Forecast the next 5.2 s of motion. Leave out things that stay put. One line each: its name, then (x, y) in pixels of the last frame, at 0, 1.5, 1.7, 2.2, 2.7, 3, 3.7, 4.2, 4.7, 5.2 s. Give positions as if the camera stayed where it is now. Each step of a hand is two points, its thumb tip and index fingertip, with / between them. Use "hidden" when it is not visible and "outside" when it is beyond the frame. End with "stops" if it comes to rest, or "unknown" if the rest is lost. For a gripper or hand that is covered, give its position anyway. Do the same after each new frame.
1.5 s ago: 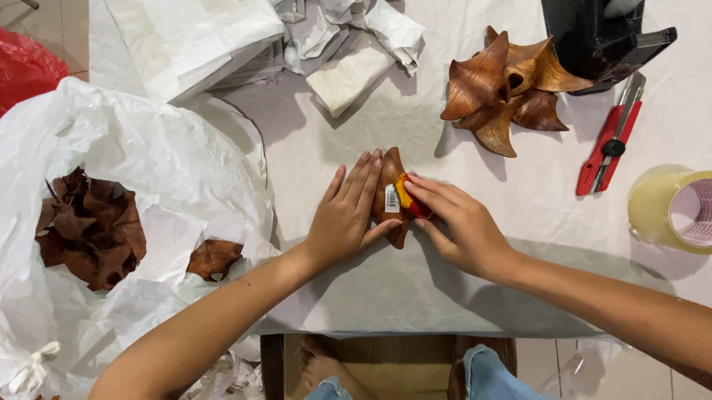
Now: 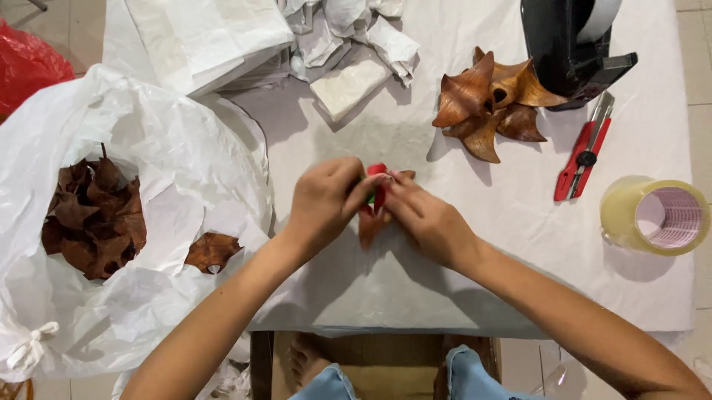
large wooden manta ray carving: (375, 213) (416, 169) (417, 166) (423, 156) (417, 161) (412, 168) (417, 157) (412, 163) stops
red floral cloth: (377, 184) (393, 163) (396, 162) (378, 152) (380, 161) (379, 168) (373, 144) (378, 153) (376, 162) (378, 168)
left hand: (378, 177)/(354, 186) (397, 175)/(393, 143) (402, 169)/(398, 152) (376, 159)/(380, 140) (392, 169)/(382, 132) (390, 170)/(386, 159) (353, 135)/(370, 121) (382, 165)/(374, 129) (388, 173)/(384, 158) (373, 171)/(378, 160)
right hand: (393, 209)/(383, 197) (429, 155)/(430, 151) (432, 154)/(431, 149) (441, 151)/(445, 144) (432, 159)/(439, 150) (430, 167)/(436, 155) (433, 156)/(441, 147) (424, 161)/(434, 152) stops

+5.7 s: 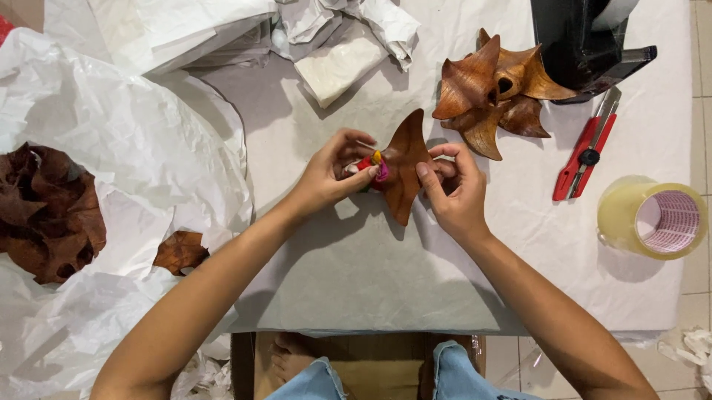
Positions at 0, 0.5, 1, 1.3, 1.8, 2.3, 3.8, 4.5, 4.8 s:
large wooden manta ray carving: (404, 167) (402, 170) (411, 164) (405, 167) (401, 172) (405, 170) (509, 94) stops
red floral cloth: (374, 169) (368, 172) (363, 168) (364, 166) (359, 170) (362, 175) (357, 181) (377, 223) (371, 220)
left hand: (376, 172)/(372, 142) (374, 173)/(372, 156) (361, 166)/(364, 148) (366, 169)/(371, 144) (373, 177)/(376, 155) (375, 174)/(372, 161) (369, 156)/(366, 177) (361, 205)/(384, 209) (206, 309)/(231, 299)
right hand: (422, 165)/(432, 157) (420, 169)/(430, 159) (434, 161)/(439, 154) (428, 166)/(436, 157) (421, 168)/(427, 159) (427, 165)/(433, 158) (530, 101)/(541, 105) (386, 224)/(383, 208) (410, 197)/(408, 194)

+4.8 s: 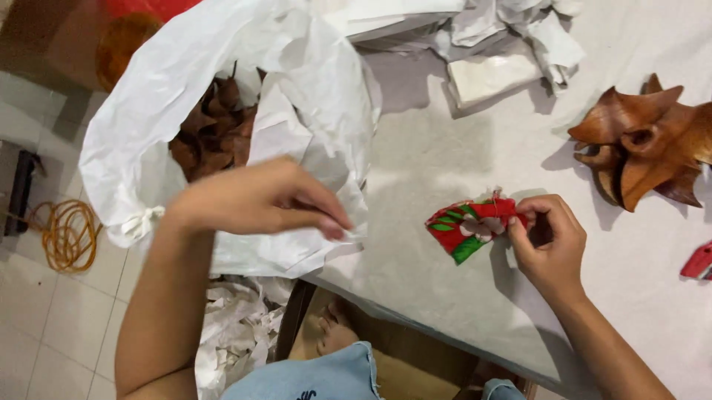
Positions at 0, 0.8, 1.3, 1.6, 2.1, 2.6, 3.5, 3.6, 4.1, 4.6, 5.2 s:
red floral cloth: (469, 226) (467, 227) (471, 229) (473, 229) (485, 221) (531, 214) (478, 210) (480, 205) (476, 220) (473, 213) (483, 202)
small dark wooden manta ray carving: (303, 192) (302, 195) (308, 188) (366, 209) (453, 252) (476, 217) (465, 220) (466, 222) (458, 220) (456, 214) (464, 215)
left hand: (333, 236)/(351, 237) (291, 214)/(301, 173) (299, 213)/(305, 168) (353, 233)/(364, 178) (435, 273)/(451, 221) (468, 237)/(475, 197) (465, 234)/(470, 200) (465, 236)/(469, 198) (461, 238)/(468, 197) (459, 233)/(468, 200) (463, 231)/(467, 200)
right hand: (518, 217)/(518, 213) (514, 219)/(514, 215) (516, 222)/(513, 218) (516, 221)/(514, 219) (518, 217)/(516, 210) (562, 218)/(574, 208) (453, 244)/(486, 193) (453, 241)/(489, 188) (465, 262)/(488, 211) (442, 254)/(484, 199) (448, 255)/(487, 193)

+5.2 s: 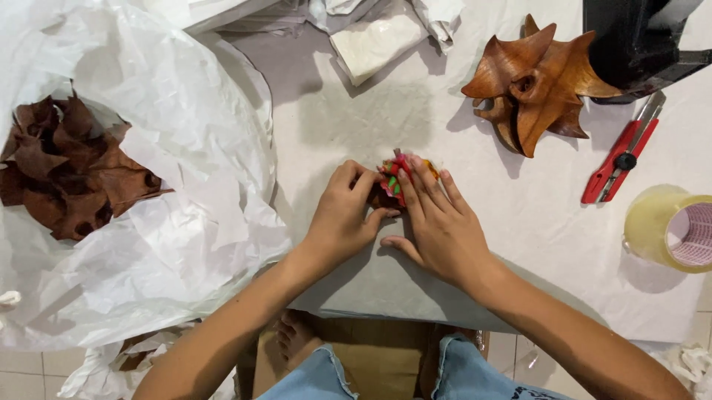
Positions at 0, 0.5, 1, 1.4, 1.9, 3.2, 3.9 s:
red floral cloth: (397, 180) (445, 226) (411, 182) (405, 167) (406, 178) (400, 176) (421, 228)
small dark wooden manta ray carving: (383, 197) (398, 193) (385, 191) (383, 193) (384, 194) (379, 194) (397, 191)
right hand: (377, 242)/(398, 170) (453, 223)/(444, 223) (403, 223)/(395, 186) (375, 227)/(394, 169) (392, 236)/(396, 184) (378, 247)/(394, 182) (439, 228)/(426, 218)

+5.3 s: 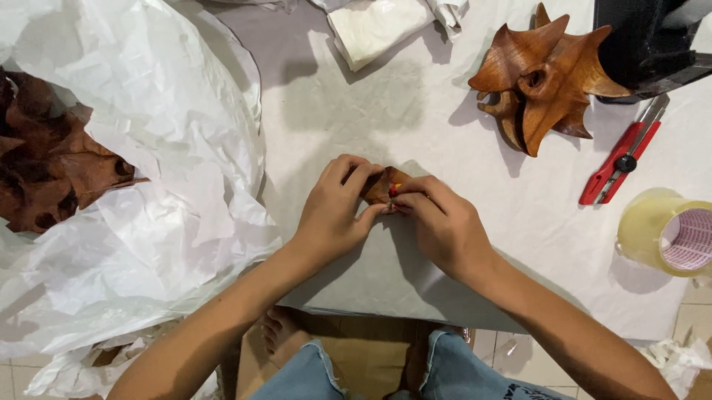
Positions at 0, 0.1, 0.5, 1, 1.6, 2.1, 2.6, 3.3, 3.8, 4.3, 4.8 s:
red floral cloth: (395, 197) (394, 196) (397, 184) (395, 200) (395, 183) (398, 181) (401, 196) (397, 178) (401, 194) (411, 190) (417, 231)
small dark wooden manta ray carving: (384, 186) (384, 186) (383, 188) (389, 188) (387, 192) (387, 190) (390, 188) (389, 193) (389, 191) (391, 192) (399, 195)
left hand: (385, 206)/(380, 173) (385, 206)/(381, 171) (388, 207)/(381, 172) (384, 206)/(382, 175) (388, 207)/(382, 176) (389, 207)/(381, 176) (390, 207)/(383, 176) (388, 206)/(382, 177) (387, 207)/(384, 177) (389, 205)/(386, 178) (378, 199)/(399, 191)
right hand: (406, 196)/(400, 201) (408, 195)/(400, 201) (400, 180)/(394, 178) (406, 200)/(402, 200) (409, 187)/(403, 185) (410, 186)/(408, 187) (414, 197)/(412, 202) (413, 185)/(409, 185) (413, 198)/(411, 201) (420, 193)/(418, 205) (425, 235)/(423, 231)

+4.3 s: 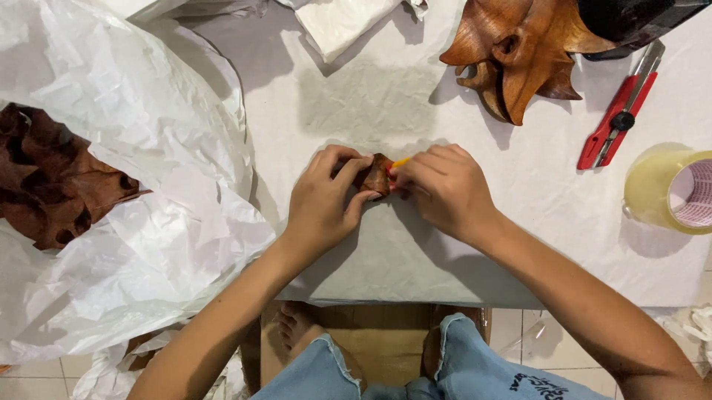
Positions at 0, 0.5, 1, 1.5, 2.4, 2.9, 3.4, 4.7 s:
red floral cloth: (396, 172) (405, 212) (408, 179) (390, 165) (395, 176) (388, 153) (372, 149) (380, 154)
left hand: (375, 190)/(369, 163) (364, 184)/(383, 174) (374, 183)/(363, 150) (377, 178)/(376, 157) (375, 177)/(376, 154) (374, 178)/(376, 153) (376, 180)/(374, 134) (371, 177)/(368, 168)
right hand: (406, 174)/(405, 185) (414, 215)/(411, 211) (413, 185)/(417, 170) (400, 168)/(394, 165) (405, 180)/(402, 176) (403, 152)/(395, 159) (381, 146)/(388, 146) (391, 151)/(380, 155)

